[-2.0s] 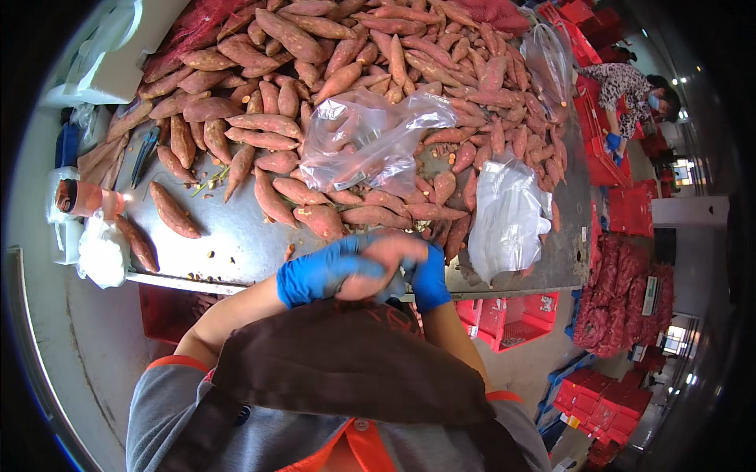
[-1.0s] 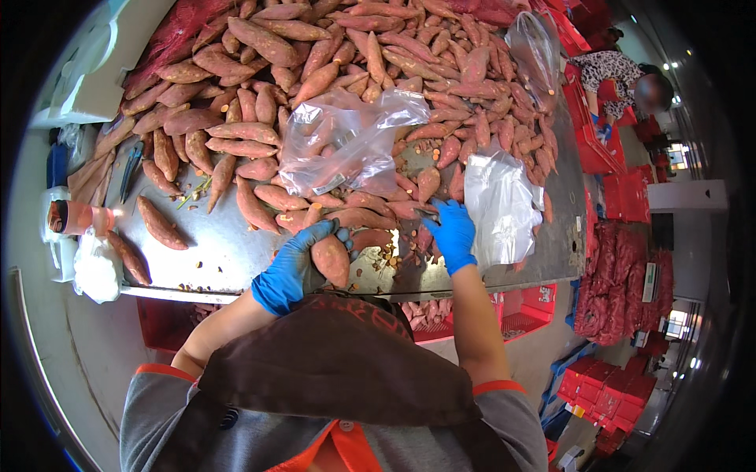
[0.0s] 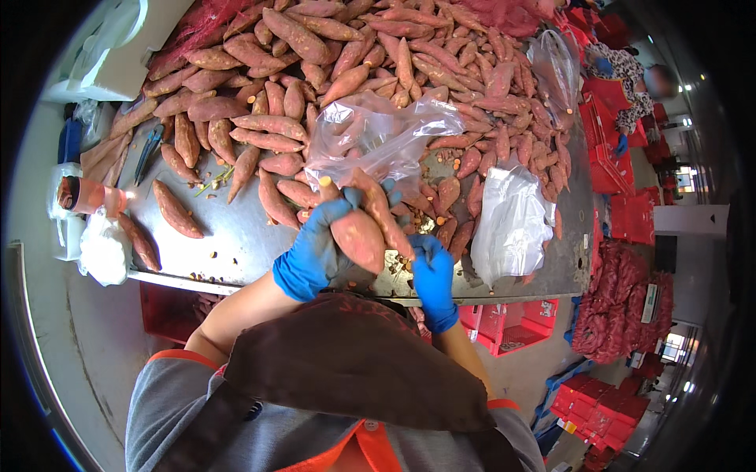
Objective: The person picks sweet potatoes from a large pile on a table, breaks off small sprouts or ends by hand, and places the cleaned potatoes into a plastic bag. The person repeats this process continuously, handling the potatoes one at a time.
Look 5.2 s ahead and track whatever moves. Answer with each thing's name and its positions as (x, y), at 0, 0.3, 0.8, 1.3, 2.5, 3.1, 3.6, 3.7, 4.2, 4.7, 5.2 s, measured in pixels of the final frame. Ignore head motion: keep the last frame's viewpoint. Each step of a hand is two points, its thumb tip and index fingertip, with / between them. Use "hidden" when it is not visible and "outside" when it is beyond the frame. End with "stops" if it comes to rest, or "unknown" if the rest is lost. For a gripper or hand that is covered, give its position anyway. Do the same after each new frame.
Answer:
plump sweet potato: (356, 235) (361, 233) (310, 183) (380, 180) hidden hidden hidden hidden hidden hidden hidden
slender sweet potato: (382, 214) (390, 218) (326, 147) (389, 126) hidden hidden hidden hidden hidden hidden hidden
clear plastic bag: (376, 142) (376, 142) (392, 138) (419, 174) (379, 150) stops
small dark knife: (409, 248) (402, 253) (451, 219) (501, 184) (403, 255) (405, 252) (404, 258) (401, 255) (396, 266) (391, 277) (386, 252)
tapered reddish sweet potato: hidden hidden (373, 244) (373, 244) (383, 251) (382, 267) (382, 237) (377, 236) (352, 241) (349, 241) (376, 282)
curved sweet potato: (382, 221) (382, 221) (382, 221) (382, 221) (382, 221) (382, 221) (382, 221) (382, 221) (382, 221) (375, 237) (382, 247)
left hand: (342, 203)/(367, 197) (349, 195)/(371, 190) (294, 149)/(312, 131) (404, 161)/(407, 159) (357, 257)/(363, 240) (372, 278)/(386, 250) (373, 223)/(386, 228) (371, 223)/(383, 229) (356, 235)/(367, 236) (369, 268)/(380, 246) (374, 286)/(381, 264)
right hand: (412, 253)/(404, 241) (401, 249)/(401, 227) (477, 137)/(474, 129) (461, 188)/(460, 176) (388, 260)/(393, 248) (398, 263)/(392, 255) (400, 268)/(408, 234) (398, 264)/(406, 228) (398, 247)/(408, 229) (394, 266)/(387, 266) (397, 258)/(394, 236)

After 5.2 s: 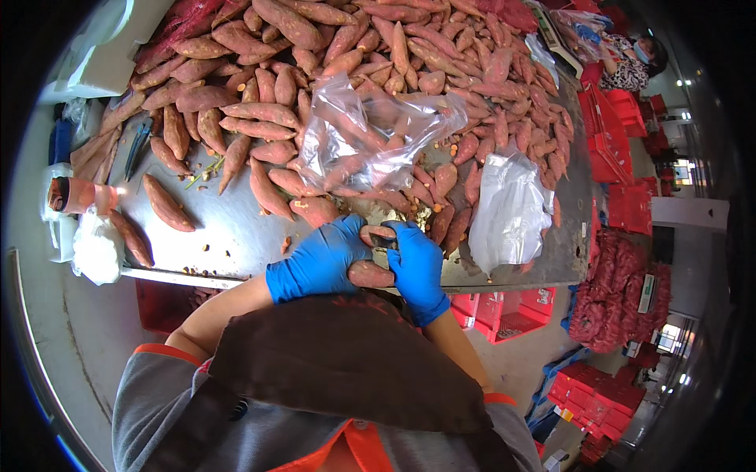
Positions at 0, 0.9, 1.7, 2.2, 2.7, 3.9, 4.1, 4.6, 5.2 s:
clear plastic bag: (370, 137) (370, 137) (385, 139) (385, 165) (421, 162) (567, 174) stops
small dark knife: (382, 241) (390, 246) (467, 102) (500, 183) (617, 167) (488, 229) (491, 221) (471, 221) (436, 221)
tapered reddish sweet potato: (371, 275) (347, 217) (316, 92) (386, 173) hidden hidden hidden hidden hidden
curved sweet potato: (377, 236) (383, 221) (350, 103) hidden hidden hidden hidden hidden hidden
clear plastic bag: hidden hidden hidden hidden hidden hidden hidden (488, 206) (427, 209)
left hand: (370, 277)/(376, 254) (343, 196)/(361, 188) (343, 94)/(349, 63) (375, 194)/(382, 169) (300, 164)/(315, 126) (361, 235)/(366, 234) (391, 240)/(397, 237) (372, 247)/(379, 246) (416, 227)/(419, 218)
right hand: (392, 247)/(389, 225) (390, 244)/(400, 212) (434, 114)/(428, 109) (466, 182)/(445, 158) (599, 160)/(571, 124) (485, 229)/(495, 224) (486, 222)/(495, 216) (514, 230)/(514, 228) (431, 227)/(436, 219)

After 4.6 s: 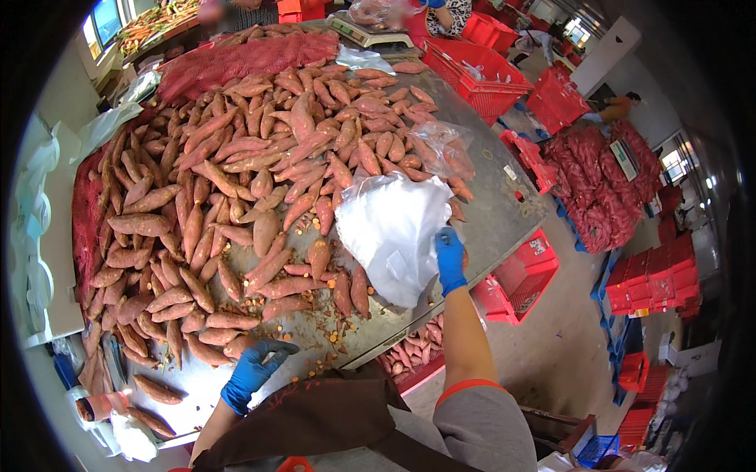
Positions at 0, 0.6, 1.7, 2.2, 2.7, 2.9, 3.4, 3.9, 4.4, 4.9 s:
small dark knife: (373, 270) (332, 298) (308, 292) (299, 310) (365, 253) hidden hidden hidden (284, 305) (300, 302)
clear plastic bag: (396, 236) (314, 296) (246, 335) (251, 334) (295, 335) (258, 369) (259, 380) (245, 377) stops
small pink sweet potato: hidden hidden hidden hidden hidden (329, 305) (347, 280) (289, 294) (251, 323) (214, 321)
left hand: (287, 355)/(294, 350) (296, 326)/(305, 312) (229, 333)/(233, 326) (274, 354)/(269, 349) (243, 367)/(229, 346) (270, 358)/(254, 330) (262, 393)/(261, 364) (259, 324)/(275, 313) (278, 327)/(267, 305) (231, 310)/(247, 295)
right hand: (432, 239)/(432, 236) (332, 305)/(331, 296) (295, 305)/(292, 311) (279, 328)/(281, 323) (342, 271)/(347, 271) (277, 327)/(280, 323) (340, 295)/(352, 290) (315, 317)/(305, 313) (291, 307)/(276, 297) (298, 306)/(293, 301)

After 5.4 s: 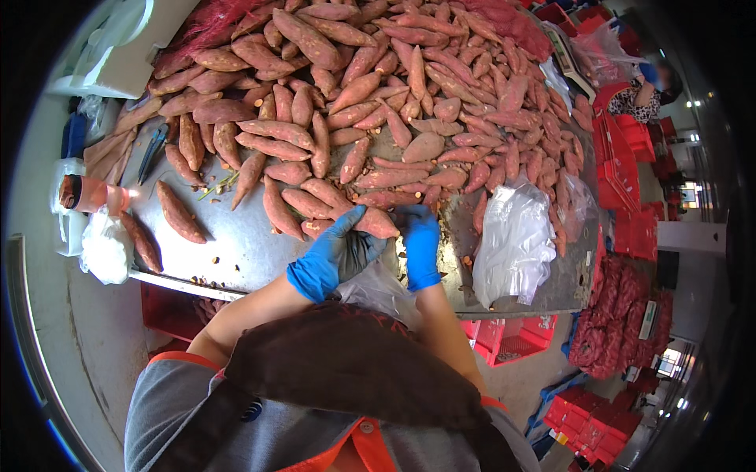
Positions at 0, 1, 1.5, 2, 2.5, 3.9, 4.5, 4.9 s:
small dark knife: hidden hidden (412, 203) (388, 233) hidden hidden (503, 198) (498, 185)
small pink sweet potato: (370, 221) (363, 211) (374, 230) (336, 210) (307, 213) (322, 213) (338, 208) (345, 193)
long pink sweet potato: (430, 198) (395, 213) (398, 223) (355, 189) (320, 198) (345, 218) (352, 220) (349, 207)
left hand: (351, 205)/(374, 210) (389, 201)/(392, 202) (400, 239)/(406, 209) (344, 178)/(357, 172) (305, 183)/(331, 169) (334, 219)/(359, 208) (334, 226)/(363, 210) (325, 211)/(345, 187)
right hand: (410, 219)/(408, 210) (414, 219)/(404, 216) (427, 215)/(426, 207) (381, 239)/(389, 236) (453, 232)/(450, 239) (448, 173)/(455, 171) (495, 203)/(499, 191) (480, 142)/(483, 121)

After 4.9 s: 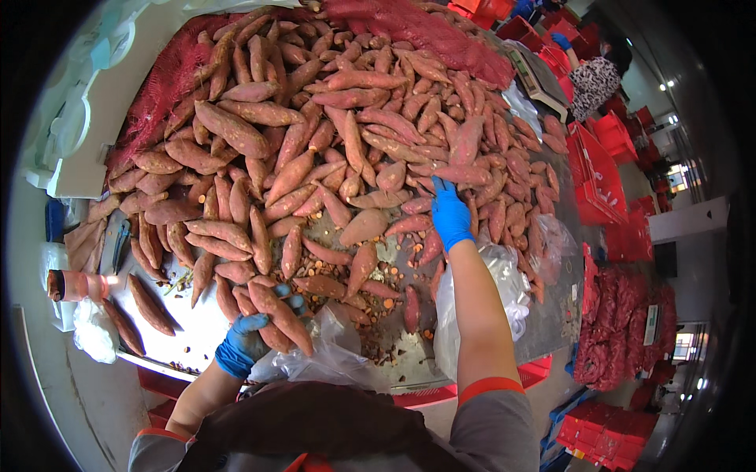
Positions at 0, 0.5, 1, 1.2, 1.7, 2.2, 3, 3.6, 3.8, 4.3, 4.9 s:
small dark knife: (451, 255) (434, 241) (413, 223) (381, 260) (408, 264) (402, 329) (329, 299) (331, 353) hidden hidden hidden
small pink sweet potato: (262, 320) (274, 309) (280, 296) (301, 304) (287, 343) (269, 344) (297, 351) (153, 398) (181, 412) hidden hidden
long pink sweet potato: (281, 316) (289, 300) (305, 295) (332, 312) (313, 361) (288, 330) (318, 359) (147, 386) (174, 400) (200, 375) hidden
thick pointed sweet potato: (461, 175) (460, 169) (373, 242) (350, 265) (342, 340) (305, 319) (287, 333) (136, 369) (160, 382) (203, 371) hidden
left hand: (262, 319)/(284, 288) (267, 300)/(293, 273) (292, 304)/(328, 271) (326, 325)/(345, 285) (309, 378)/(333, 344) (265, 336)/(299, 298) (312, 378)/(313, 351) (131, 391)/(133, 357) (158, 405)/(155, 386) (212, 369)/(204, 370) (236, 398)/(238, 395)
right hand: (435, 202)/(436, 178) (453, 187)/(464, 160) (383, 236)/(379, 232) (357, 268)/(354, 248) (379, 264)/(361, 270) (352, 307)/(355, 293) (339, 301)/(337, 290) (337, 359)/(334, 346) (345, 346)/(342, 336) (370, 329)/(371, 322) (338, 343)/(335, 333)

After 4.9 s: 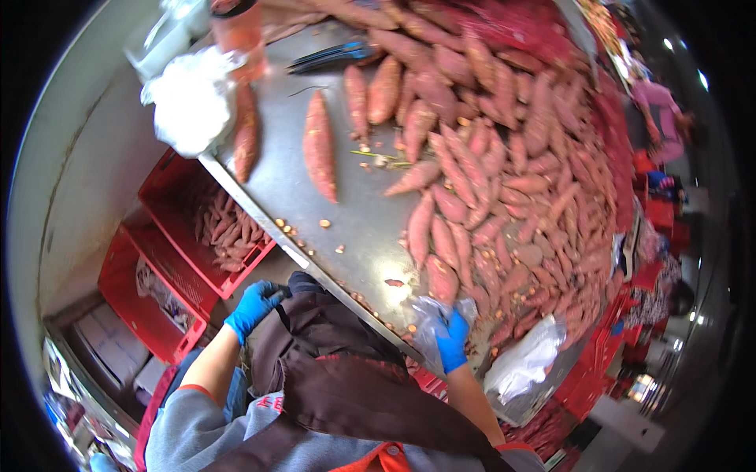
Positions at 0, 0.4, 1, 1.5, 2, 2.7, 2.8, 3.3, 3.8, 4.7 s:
small dark knife: hidden (417, 306) (489, 294) (501, 270) (508, 251) (503, 268) (504, 270) (507, 282) (519, 304) hidden
long curved sweet potato: (419, 230) (421, 246) (468, 258) (494, 245) (478, 237) (495, 275) (494, 282) (511, 303) (497, 311) (450, 265)
short speckled sweet potato: (490, 230) (490, 230) (490, 230) (490, 230) (490, 230) (498, 250) (506, 261) (523, 277) (500, 286) (468, 233)
left hand: (283, 294)/(285, 291) (404, 243)/(430, 235) (461, 278)/(465, 253) (480, 229)/(493, 220) (461, 222)/(477, 206) (495, 293)/(503, 276) (496, 300)/(503, 284) (510, 320)/(517, 302) (494, 316)/(517, 298) (452, 250)/(465, 239)
right hand: (433, 314)/(434, 304) (417, 311)/(422, 301) (486, 298)/(492, 284) (490, 279)/(488, 271) (497, 246)/(493, 244) (491, 272)/(502, 252) (504, 283)/(511, 270) (505, 286)/(504, 279) (499, 300)/(508, 279) (458, 362)/(476, 340)

